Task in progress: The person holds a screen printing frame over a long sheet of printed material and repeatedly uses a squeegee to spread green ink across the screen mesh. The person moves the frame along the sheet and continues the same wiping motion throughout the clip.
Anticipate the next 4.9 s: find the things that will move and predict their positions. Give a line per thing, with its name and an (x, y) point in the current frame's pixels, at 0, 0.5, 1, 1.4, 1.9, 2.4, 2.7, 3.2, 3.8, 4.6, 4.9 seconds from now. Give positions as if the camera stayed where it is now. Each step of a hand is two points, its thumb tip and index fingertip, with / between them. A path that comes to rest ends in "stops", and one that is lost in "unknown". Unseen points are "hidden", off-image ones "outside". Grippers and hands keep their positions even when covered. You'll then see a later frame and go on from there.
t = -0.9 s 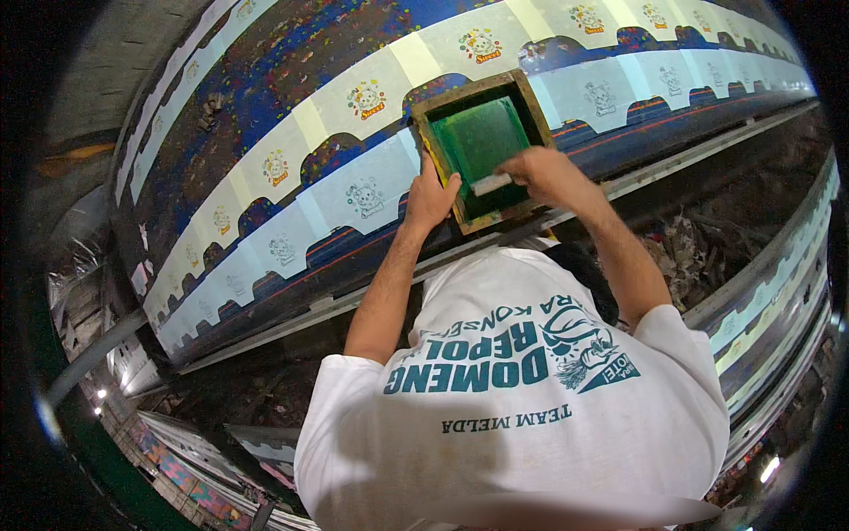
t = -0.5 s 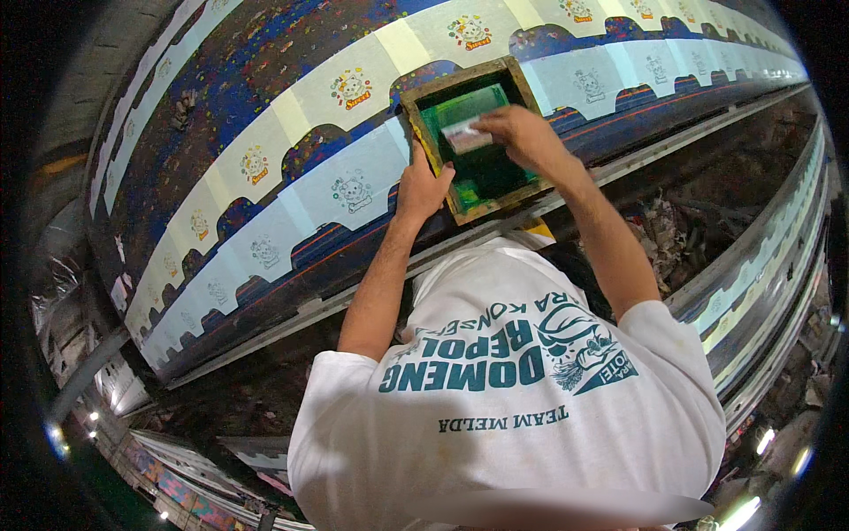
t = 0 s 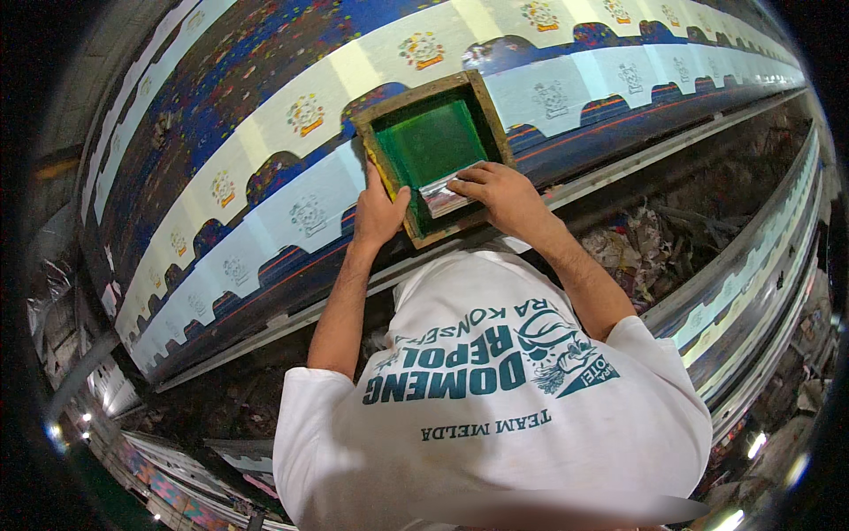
wooden screen printing frame with green mesh: (435, 155) (532, 115) (523, 115) (525, 115) (537, 114) (540, 116) (539, 114) (607, 91) stops
small metallic squeegee: (451, 191) (556, 147) (552, 152) (530, 96) (538, 99) (559, 144) (562, 142) (634, 118) (638, 114) (612, 93) (636, 120)
left hand: (407, 188)/(370, 159) (504, 140)/(469, 100) (495, 142)/(471, 108) (502, 140)/(467, 105) (510, 138)/(470, 103) (513, 138)/(471, 108) (513, 138)/(470, 104) (590, 112)/(557, 74) (589, 112)/(557, 77) (584, 96)/(557, 76) (587, 94)/(557, 72)
right hand: (486, 201)/(455, 183) (581, 166)/(560, 141) (575, 158)/(556, 147) (555, 105)/(533, 87) (563, 100)/(541, 92) (589, 159)/(562, 134) (587, 161)/(567, 136) (649, 135)/(638, 113) (654, 125)/(640, 107) (632, 92)/(613, 86) (648, 125)/(636, 117)

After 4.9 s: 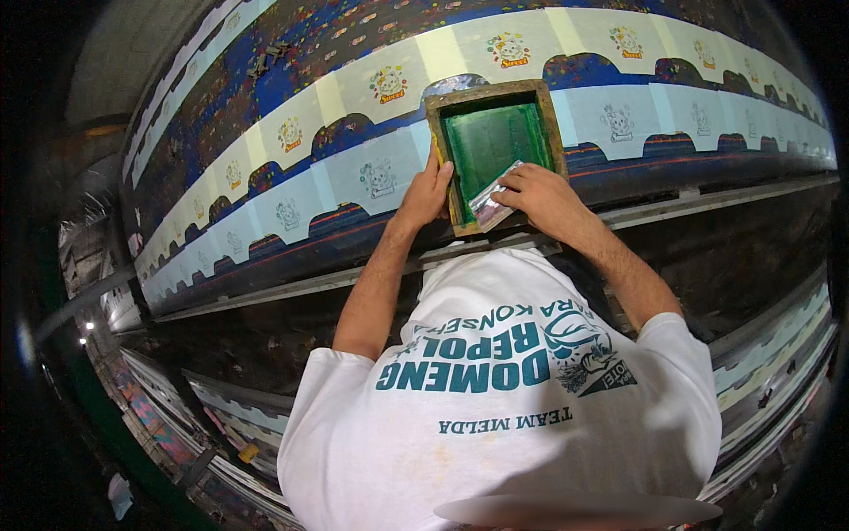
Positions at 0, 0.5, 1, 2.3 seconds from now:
wooden screen printing frame with green mesh: (497, 155) (504, 156) (505, 157) (603, 137)
small metallic squeegee: (497, 198) (502, 113) (519, 193) (614, 162)
left hand: (447, 163)/(429, 136) (458, 162)/(434, 139) (471, 172)/(436, 139) (570, 157)/(537, 109)
right hand: (518, 204)/(499, 194) (540, 121)/(508, 102) (553, 210)/(524, 184) (636, 184)/(622, 155)

